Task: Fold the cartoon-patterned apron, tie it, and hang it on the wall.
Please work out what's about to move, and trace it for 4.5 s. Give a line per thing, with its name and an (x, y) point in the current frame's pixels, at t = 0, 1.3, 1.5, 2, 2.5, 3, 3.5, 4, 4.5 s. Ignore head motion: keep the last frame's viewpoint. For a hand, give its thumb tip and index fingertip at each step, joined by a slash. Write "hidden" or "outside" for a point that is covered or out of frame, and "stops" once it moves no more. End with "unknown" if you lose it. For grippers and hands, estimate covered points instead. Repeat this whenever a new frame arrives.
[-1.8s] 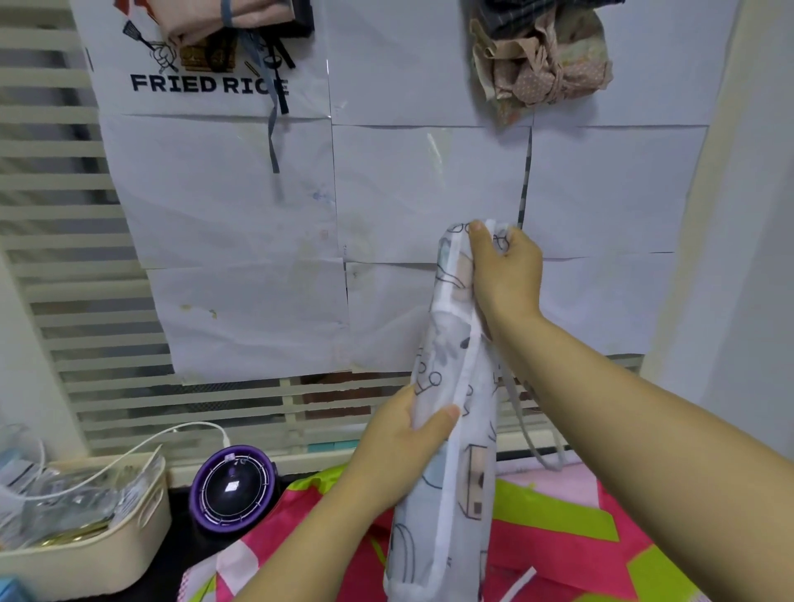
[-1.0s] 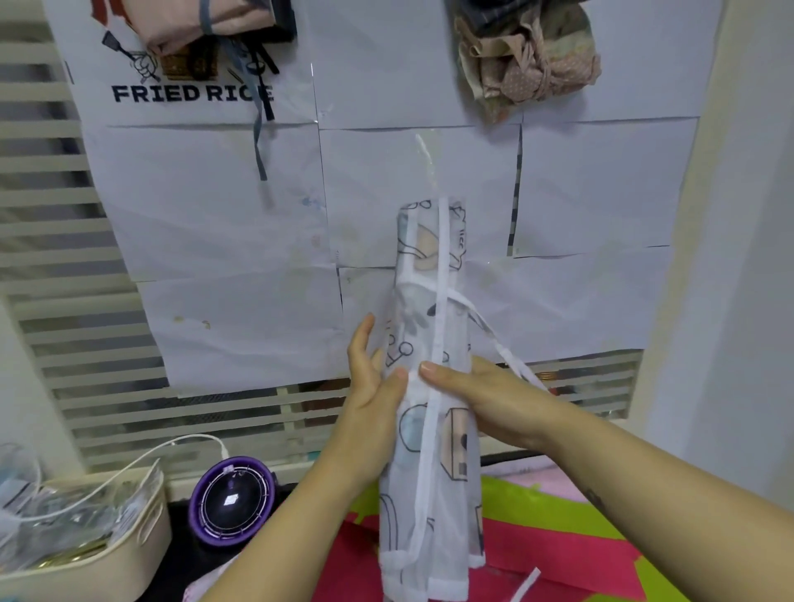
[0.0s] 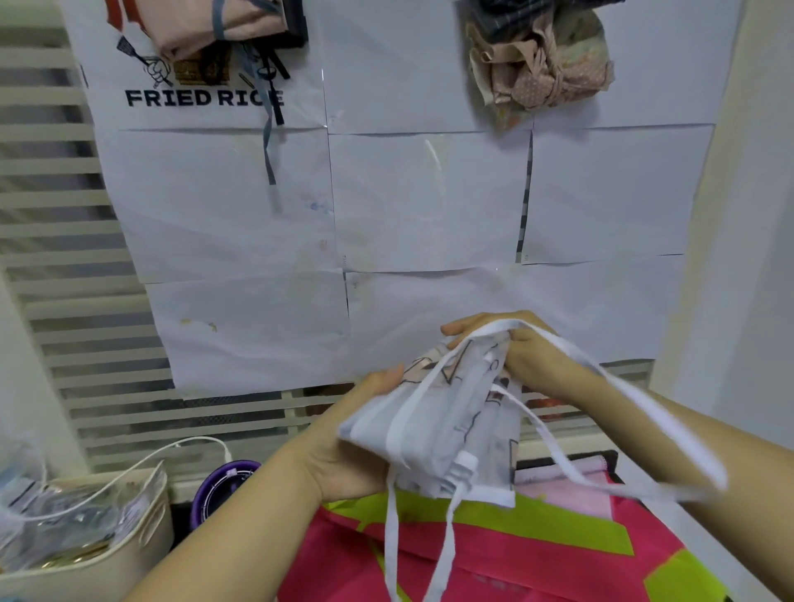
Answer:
white cartoon-patterned apron: (440, 416) (437, 428) (432, 414) (469, 406) (479, 397) (476, 382) (490, 383) (480, 408) (473, 375)
left hand: (414, 382)/(451, 393) (438, 433)/(453, 436) (383, 376)/(429, 378) (393, 335)/(411, 337) (390, 264)/(411, 284) (395, 274)/(418, 284) (438, 334)/(431, 315) (404, 303)/(420, 321) (425, 337)/(427, 361)
right hand: (461, 335)/(437, 331) (457, 422)/(412, 360) (437, 422)/(442, 405) (453, 397)/(440, 380) (456, 370)/(448, 355) (460, 357)/(445, 331) (466, 362)/(447, 321) (464, 392)/(439, 355) (455, 353)/(439, 319)

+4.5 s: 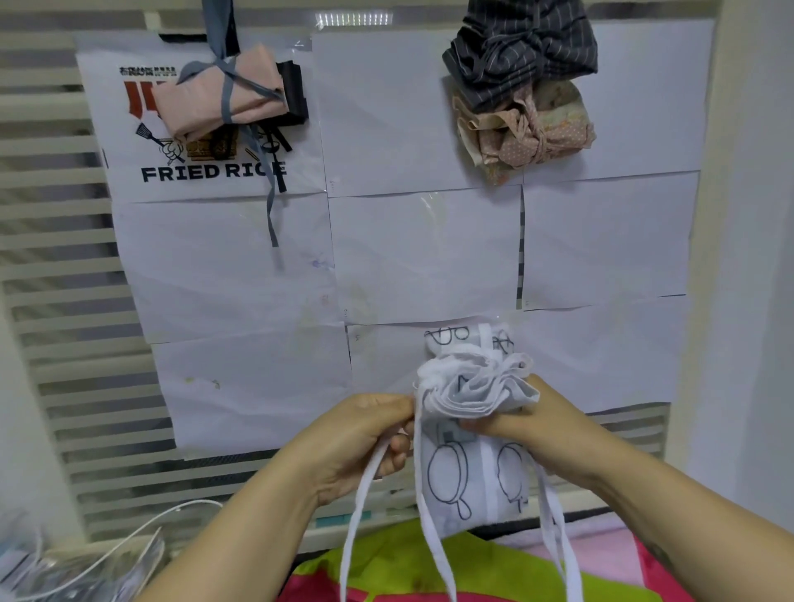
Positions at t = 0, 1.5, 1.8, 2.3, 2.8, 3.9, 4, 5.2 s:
white cartoon-patterned apron: (474, 441) (435, 364) (429, 380) (451, 420) (451, 399) (398, 449) (397, 448) (391, 434)
left hand: (424, 399)/(427, 426) (403, 399)/(415, 375) (392, 418)/(405, 391) (413, 427)/(436, 402) (411, 406)/(430, 383) (387, 419)/(392, 391) (385, 422)/(391, 389) (383, 428)/(411, 427)
right hand: (454, 419)/(437, 382) (405, 441)/(418, 424) (449, 410)/(461, 432) (432, 370)/(454, 397) (436, 337)/(431, 369) (459, 421)/(459, 440) (452, 436)/(444, 453) (414, 498)/(392, 466)

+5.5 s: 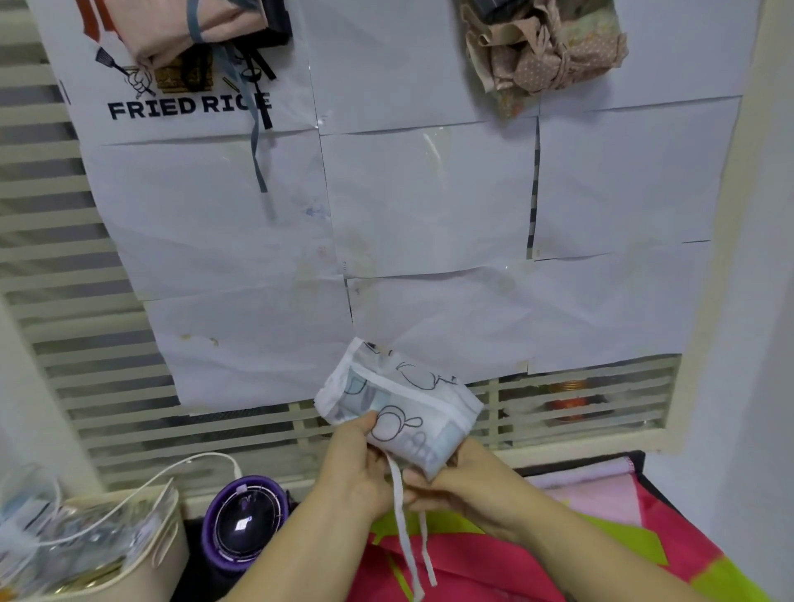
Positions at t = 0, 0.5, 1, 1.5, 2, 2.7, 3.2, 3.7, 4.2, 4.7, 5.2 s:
white cartoon-patterned apron: (399, 407) (429, 396) (447, 397) (434, 397) (414, 457) (420, 559) outside outside outside outside outside
left hand: (393, 413)/(414, 414) (405, 407)/(416, 397) (418, 402)/(436, 399) (400, 401)/(422, 394) (396, 485)/(419, 460) (403, 522)/(406, 541) outside outside outside (464, 562)/(480, 576) outside
right hand: (396, 481)/(387, 444) (409, 480)/(391, 428) (446, 478)/(451, 492) (485, 466)/(481, 482) (466, 434)/(485, 458) (446, 513)/(481, 534) outside outside outside outside outside

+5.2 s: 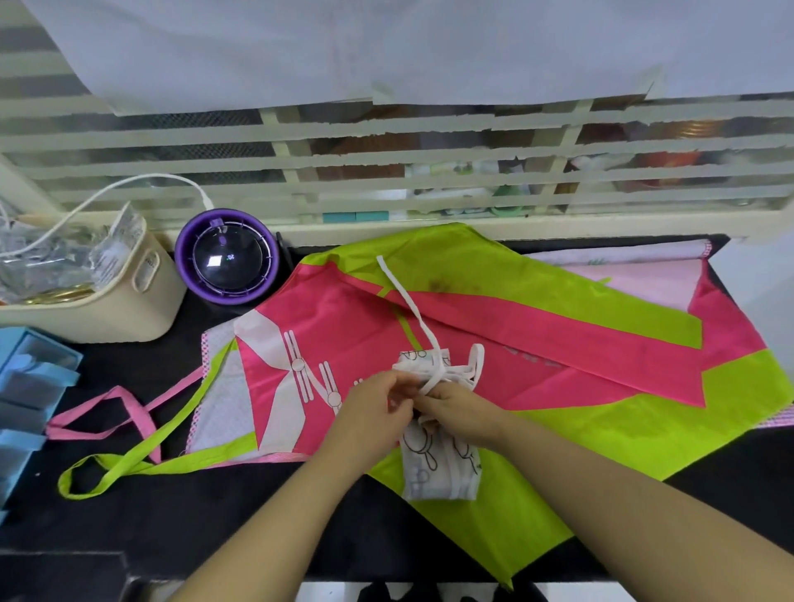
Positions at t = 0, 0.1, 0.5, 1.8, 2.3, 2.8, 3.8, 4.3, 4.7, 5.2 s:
white cartoon-patterned apron: (439, 441) (439, 441) (441, 444) (439, 439) (451, 443) (453, 446) (444, 429) (454, 431) (454, 437) (461, 459)
left hand: (407, 400)/(426, 381) (409, 406)/(430, 380) (424, 418)/(441, 397) (436, 392)/(452, 410) (440, 401)/(454, 427) (437, 440)/(448, 433) (405, 418)/(415, 438) (462, 389)/(450, 408) (461, 396)/(458, 396) (444, 412)/(434, 434)
right hand: (407, 394)/(395, 411) (412, 402)/(395, 411) (424, 411)/(424, 392) (440, 436)/(442, 472) (461, 394)/(439, 392) (426, 410)/(423, 396) (526, 383)/(521, 390) (487, 413)/(500, 418) (513, 389)/(518, 400) (357, 374)/(342, 386)

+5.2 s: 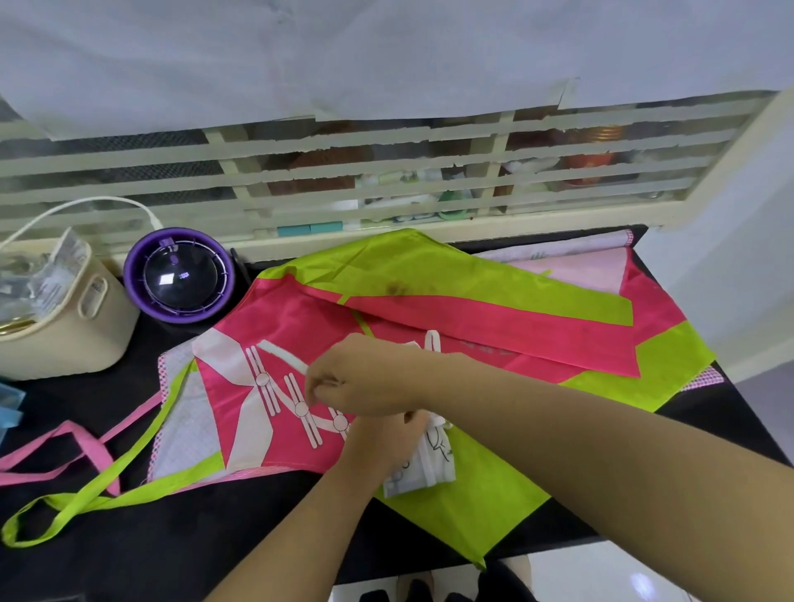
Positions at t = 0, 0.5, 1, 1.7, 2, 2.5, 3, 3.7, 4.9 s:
white cartoon-patterned apron: (424, 447) (416, 429) (413, 426) (412, 427) (414, 425) (402, 421) (404, 416) (415, 285) hidden
left hand: (408, 407)/(399, 427) (410, 389)/(416, 418) (405, 402)/(418, 402) (399, 410)/(408, 406) (414, 404)/(412, 399) (373, 407)/(368, 425) (391, 395)/(355, 365) (408, 272)/(416, 242) unknown
right hand: (316, 375)/(304, 389) (436, 390)/(411, 381) (411, 397)/(419, 397) (409, 401)/(410, 406) (406, 400)/(419, 411) (454, 392)/(454, 396) (437, 383)/(447, 382) (518, 182)/(513, 166) unknown

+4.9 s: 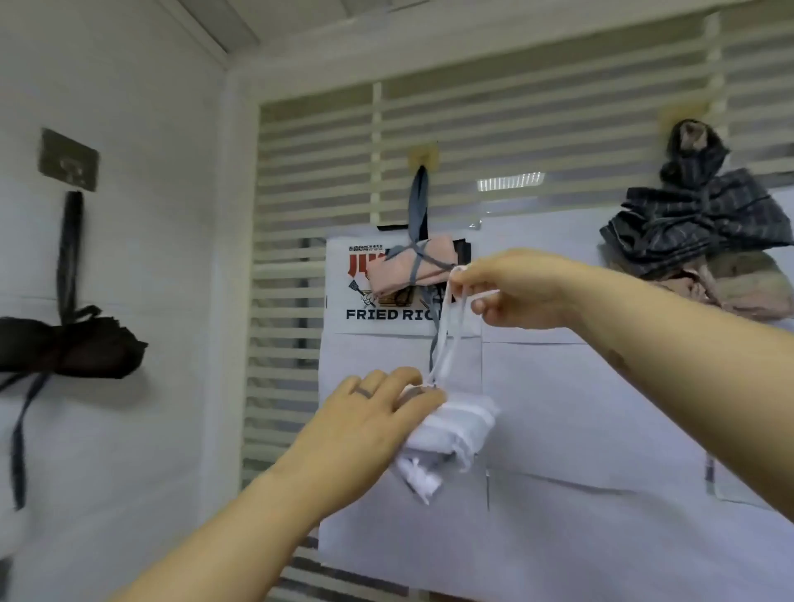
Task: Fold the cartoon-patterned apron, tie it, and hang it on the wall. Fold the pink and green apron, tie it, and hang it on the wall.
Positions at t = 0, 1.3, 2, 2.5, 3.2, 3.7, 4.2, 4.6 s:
white cartoon-patterned apron: (444, 432) (76, 276) (53, 317) (40, 305) hidden hidden hidden hidden
left hand: (372, 456)/(430, 391) (34, 257)/(45, 238) (28, 280)/(53, 274) (51, 352)/(73, 330) outside outside outside outside
right hand: (451, 276)/(447, 283) (119, 159)/(110, 152) (83, 273)/(80, 275) (111, 355)/(118, 334) outside outside outside outside

